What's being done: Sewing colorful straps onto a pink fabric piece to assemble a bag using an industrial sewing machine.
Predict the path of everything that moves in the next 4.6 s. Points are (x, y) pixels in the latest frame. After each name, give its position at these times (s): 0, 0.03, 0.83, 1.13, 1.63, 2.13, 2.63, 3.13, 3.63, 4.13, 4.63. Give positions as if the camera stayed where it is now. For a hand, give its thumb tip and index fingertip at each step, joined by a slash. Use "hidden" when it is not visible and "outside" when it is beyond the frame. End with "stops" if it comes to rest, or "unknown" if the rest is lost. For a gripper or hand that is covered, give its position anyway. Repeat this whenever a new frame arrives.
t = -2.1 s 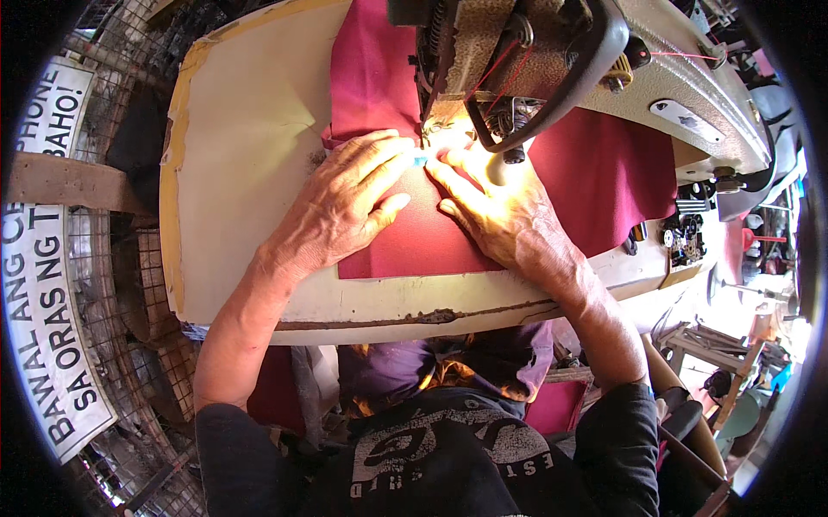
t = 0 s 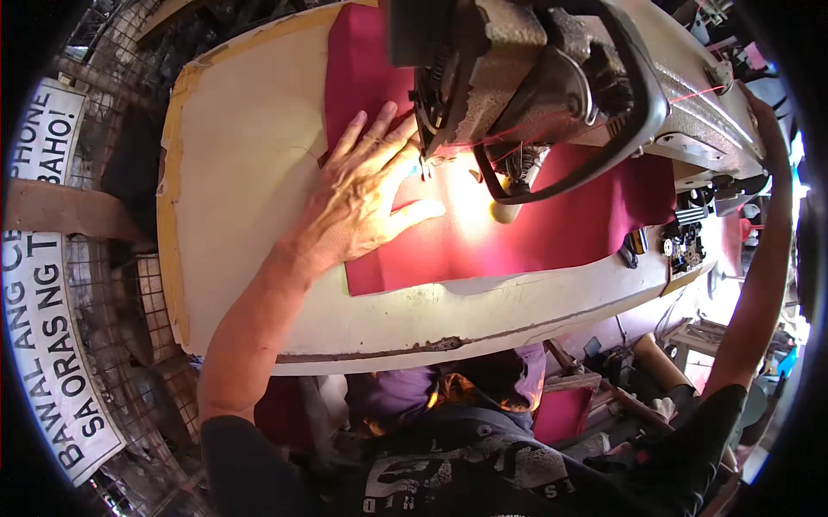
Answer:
pink fabric panel: (485, 168) (486, 170) (527, 171) (520, 165) (351, 151) (339, 154) (346, 151) (340, 107) (347, 142) (360, 150) (344, 145)
red, white and blue striped strap: (419, 169) (420, 171) (415, 163) (415, 163) (407, 223) (430, 235) (414, 228) (395, 163) (400, 248) (441, 341) (434, 306)
black sewing machine handwheel: (761, 136) (761, 135) (764, 160) stops
left hand: (429, 205)/(423, 138) (432, 211)/(426, 140) (407, 158)/(412, 125) (411, 67)/(428, 47) (319, 180)/(278, 134) (402, 237)/(415, 192) (399, 233)/(400, 200) (377, 148)/(382, 144) (370, 156)/(366, 105) (361, 138)/(342, 87) (424, 225)/(417, 182)
right hand: (748, 102)/(735, 86) (749, 106)/(736, 89) (760, 228)/(768, 227) (590, 221)/(617, 187) (535, 151)/(537, 125) (473, 227)/(467, 205) (459, 229)/(459, 202) (402, 256)/(426, 203) (395, 256)/(382, 244) (482, 486)/(444, 459) (447, 230)/(441, 194)

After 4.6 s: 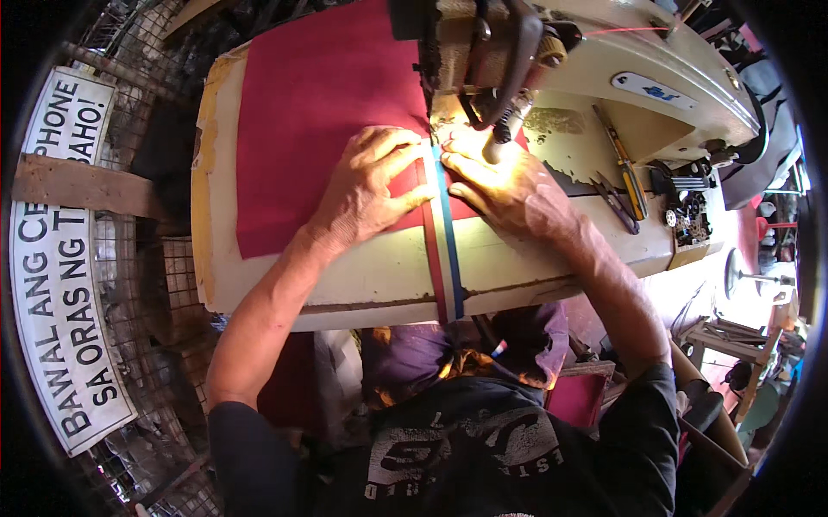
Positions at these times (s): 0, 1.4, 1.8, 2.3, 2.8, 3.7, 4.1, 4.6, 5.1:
pink fabric panel: (365, 119) (366, 111) (368, 108) (362, 106) (363, 109) (367, 113) (327, 192) (355, 213) (363, 210)
red, white and blue striped strap: (445, 265) (445, 248) (442, 249) (447, 254) (446, 251) (446, 251) (476, 252) (574, 249) (563, 235)
left hand: (435, 188)/(428, 149) (427, 192)/(430, 150) (424, 182)/(425, 148) (429, 175)/(423, 123) (428, 182)/(427, 126) (388, 123)/(383, 79) (356, 258)/(311, 202) (435, 191)/(436, 151) (426, 185)/(437, 158)
right hand: (455, 190)/(449, 158) (466, 170)/(464, 155) (463, 164)/(466, 148) (775, 166)/(768, 135) (748, 96)/(745, 84) (743, 156)/(746, 153) (476, 208)/(486, 173) (510, 166)/(496, 149) (664, 189)/(678, 165)

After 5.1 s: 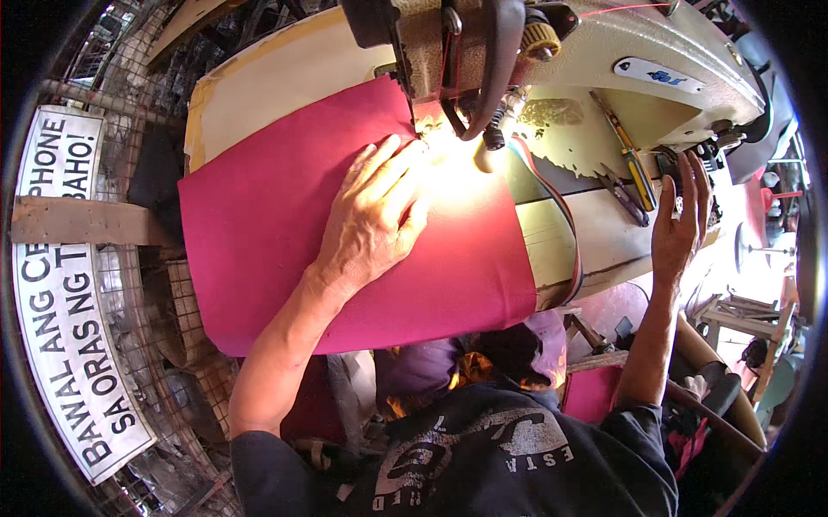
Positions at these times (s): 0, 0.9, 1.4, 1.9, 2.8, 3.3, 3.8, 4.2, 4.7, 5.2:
pink fabric panel: (356, 226) (349, 224) (349, 224) (347, 216) (348, 212) (344, 210) (343, 213) (346, 219) stops
red, white and blue striped strap: (569, 233) (553, 239) (553, 237) (548, 238) (538, 237) (536, 237) (536, 241) (533, 245) (537, 251) (530, 237)
left hand: (419, 195)/(428, 165) (418, 197)/(432, 160) (417, 196)/(426, 155) (413, 190)/(422, 156) (414, 186)/(417, 153) (414, 183)/(417, 154) (412, 178)/(418, 143) (413, 174)/(422, 144) (417, 173)/(422, 145) (419, 161)/(396, 114)
right hand: (671, 176)/(685, 149) (672, 185)/(675, 170) (672, 186)/(687, 165) (673, 189)/(686, 165) (673, 190)/(688, 166) (672, 193)/(689, 171) (752, 89)/(751, 69) (762, 87)/(754, 71) (684, 186)/(689, 162) unknown

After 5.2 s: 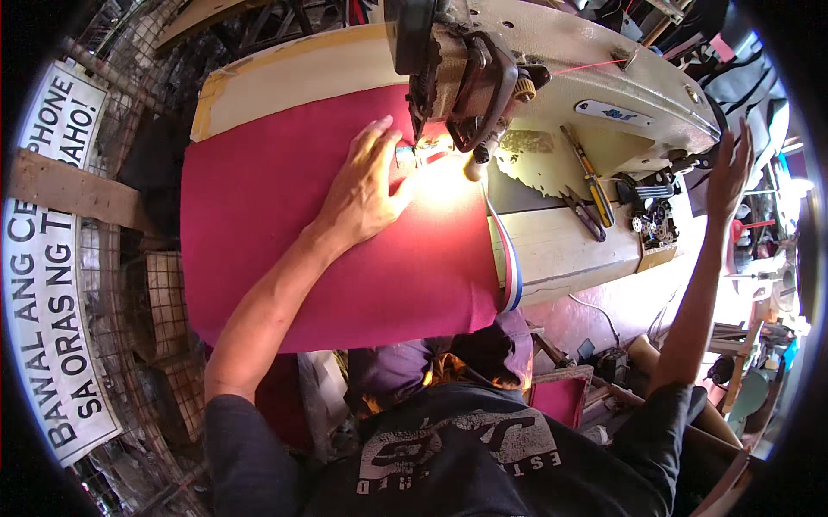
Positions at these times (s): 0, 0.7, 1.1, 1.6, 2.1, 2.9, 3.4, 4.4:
pink fabric panel: (339, 222) (340, 180) (337, 176) (338, 175) (343, 186) (358, 195) stops
red, white and blue striped strap: (508, 252) (508, 252) (508, 252) (508, 252) (508, 252) (550, 204) (544, 174) (535, 120)
left hand: (411, 173)/(396, 131) (388, 101)/(404, 83) (387, 97)/(407, 81) (390, 100)/(407, 84) (377, 112)/(376, 99) (517, 289)/(525, 234) (452, 307)/(454, 291) (474, 251)/(484, 237)
right hand: (725, 134)/(740, 120) (699, 89)/(694, 83) (719, 117)/(723, 98) (714, 136)/(723, 114) (584, 270)/(606, 232) (546, 205)/(557, 177) (555, 158)/(574, 134) (521, 251)/(519, 232)

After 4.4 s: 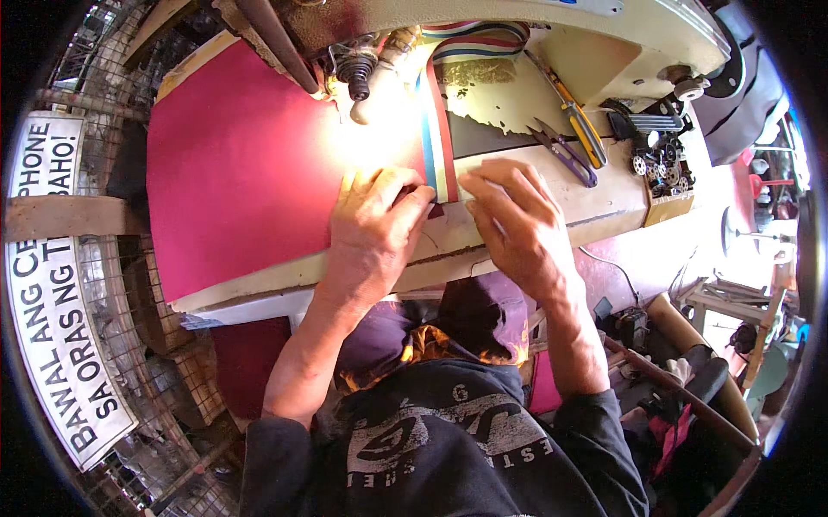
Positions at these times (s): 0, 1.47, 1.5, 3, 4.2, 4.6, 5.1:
red, white and blue striped strap: (472, 41) (452, 47) (453, 47) (455, 49) (479, 66) (479, 62) (494, 92)
left hand: (421, 209)/(428, 191) (441, 202)/(432, 195) (439, 202)/(432, 194) (387, 209)/(415, 139) (373, 179)/(372, 159) (345, 139)/(349, 128) (328, 146)/(334, 128)
right hand: (478, 204)/(470, 181) (472, 189)/(478, 179) (474, 189)/(479, 178) (464, 213)/(452, 183) (386, 168)/(389, 159) (379, 157)/(381, 128) (384, 208)/(365, 173)

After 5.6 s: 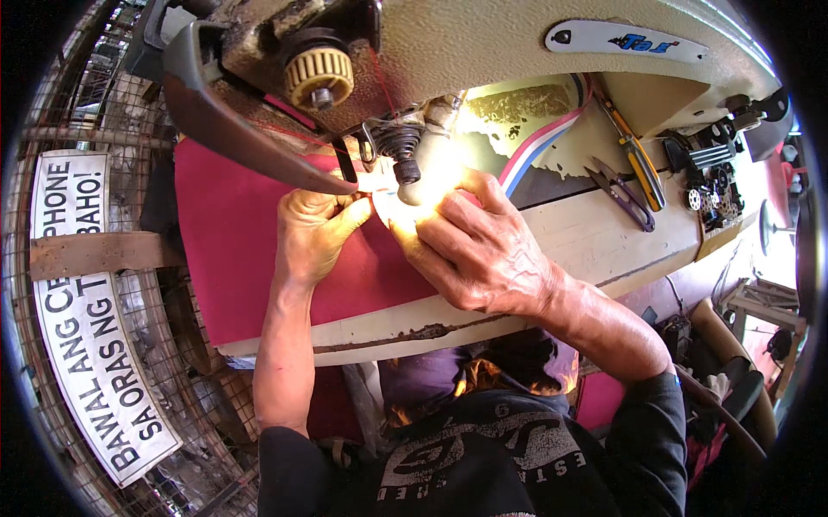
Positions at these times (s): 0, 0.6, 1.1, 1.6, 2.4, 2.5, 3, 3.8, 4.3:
red, white and blue striped strap: (550, 132) (552, 132) (554, 133) (574, 136) (549, 158) (556, 151) (551, 133) (563, 133) (559, 137)
left hand: (369, 201)/(374, 193) (374, 203)/(377, 175) (370, 202)/(376, 177) (392, 209)/(394, 204) (397, 229)/(404, 237) (397, 210)/(398, 223) (368, 177)/(371, 171) (386, 211)/(386, 198) (376, 204)/(379, 192)
right hand: (432, 273)/(418, 241) (434, 276)/(423, 245) (435, 274)/(422, 243) (454, 225)/(447, 193) (451, 280)/(415, 255) (439, 262)/(410, 239) (420, 210)/(390, 197) (436, 185)/(436, 171) (444, 190)/(440, 177)

